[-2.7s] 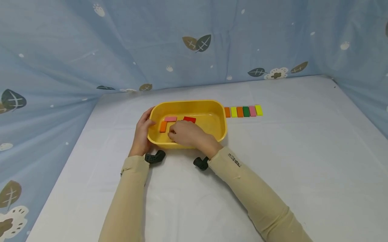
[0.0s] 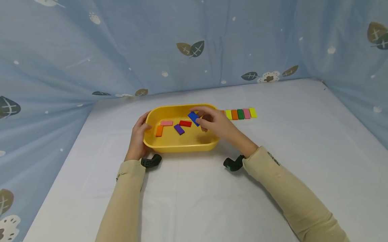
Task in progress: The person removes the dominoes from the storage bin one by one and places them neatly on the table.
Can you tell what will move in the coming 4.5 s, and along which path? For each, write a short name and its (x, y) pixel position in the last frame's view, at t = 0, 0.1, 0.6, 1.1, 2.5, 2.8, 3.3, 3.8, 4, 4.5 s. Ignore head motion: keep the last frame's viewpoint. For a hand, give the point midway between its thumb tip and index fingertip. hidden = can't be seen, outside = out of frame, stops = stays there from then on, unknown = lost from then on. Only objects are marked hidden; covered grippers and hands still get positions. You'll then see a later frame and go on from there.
blue domino: (194, 118) (197, 116) (218, 101) (244, 99) (262, 111) (259, 112) stops
right hand: (192, 116) (196, 113) (217, 99) (242, 96) (263, 111) (261, 112) (260, 112) (260, 112) (261, 112) (260, 102)

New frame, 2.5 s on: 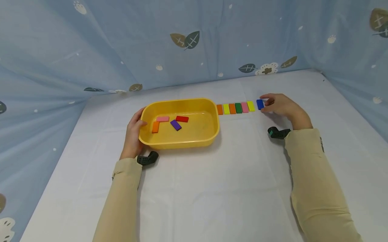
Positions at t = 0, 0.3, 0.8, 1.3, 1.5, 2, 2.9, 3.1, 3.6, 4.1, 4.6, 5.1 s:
right hand: (261, 104) (259, 105) (258, 105) (258, 106) (259, 105) (259, 95) (230, 92) (220, 95) (195, 106) (176, 113) (173, 127) (174, 130)

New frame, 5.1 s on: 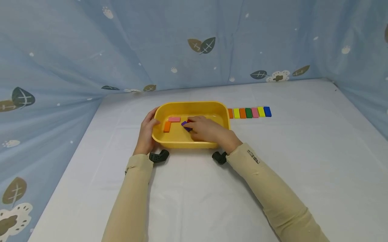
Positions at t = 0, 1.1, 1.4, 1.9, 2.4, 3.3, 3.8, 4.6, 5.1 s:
purple domino: (186, 126) (191, 132) (190, 131) (194, 124) (192, 123) (202, 118) (203, 117) (240, 98) (265, 100)
right hand: (186, 131) (188, 134) (187, 131) (191, 125) (187, 122) (197, 118) (198, 117) (238, 94) (265, 94)

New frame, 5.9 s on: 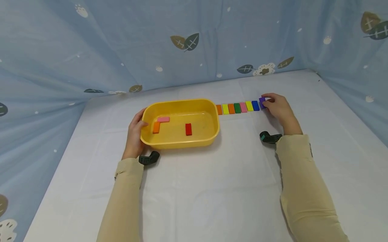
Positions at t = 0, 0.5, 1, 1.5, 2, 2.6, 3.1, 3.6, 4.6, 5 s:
right hand: (264, 97) (263, 99) (264, 100) (264, 101) (264, 96) (246, 88) (232, 85) (214, 97) (183, 132) (186, 136)

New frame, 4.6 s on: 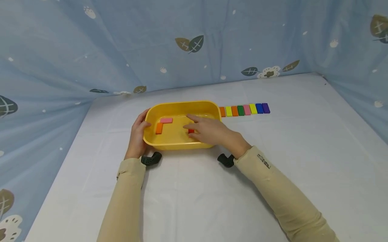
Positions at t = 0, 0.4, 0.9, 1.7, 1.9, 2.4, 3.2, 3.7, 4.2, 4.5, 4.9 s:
red domino: (191, 131) (193, 129) (194, 131) (196, 138) (196, 139) (196, 137) (194, 130) (194, 122) (201, 114) (204, 111) (205, 109)
right hand: (185, 133) (188, 137) (191, 138) (192, 140) (193, 138) (189, 140) (191, 133) (191, 125) (199, 114) (201, 112) (201, 110)

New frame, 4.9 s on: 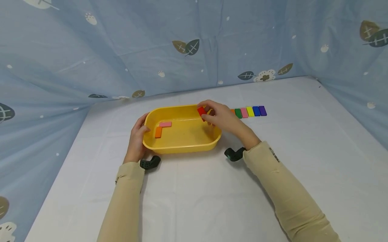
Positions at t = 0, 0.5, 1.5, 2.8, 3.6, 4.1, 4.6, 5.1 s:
red domino: (202, 112) (208, 108) (234, 100) (269, 104) (269, 109) stops
right hand: (198, 113) (205, 107) (232, 96) (271, 99) (273, 104) stops

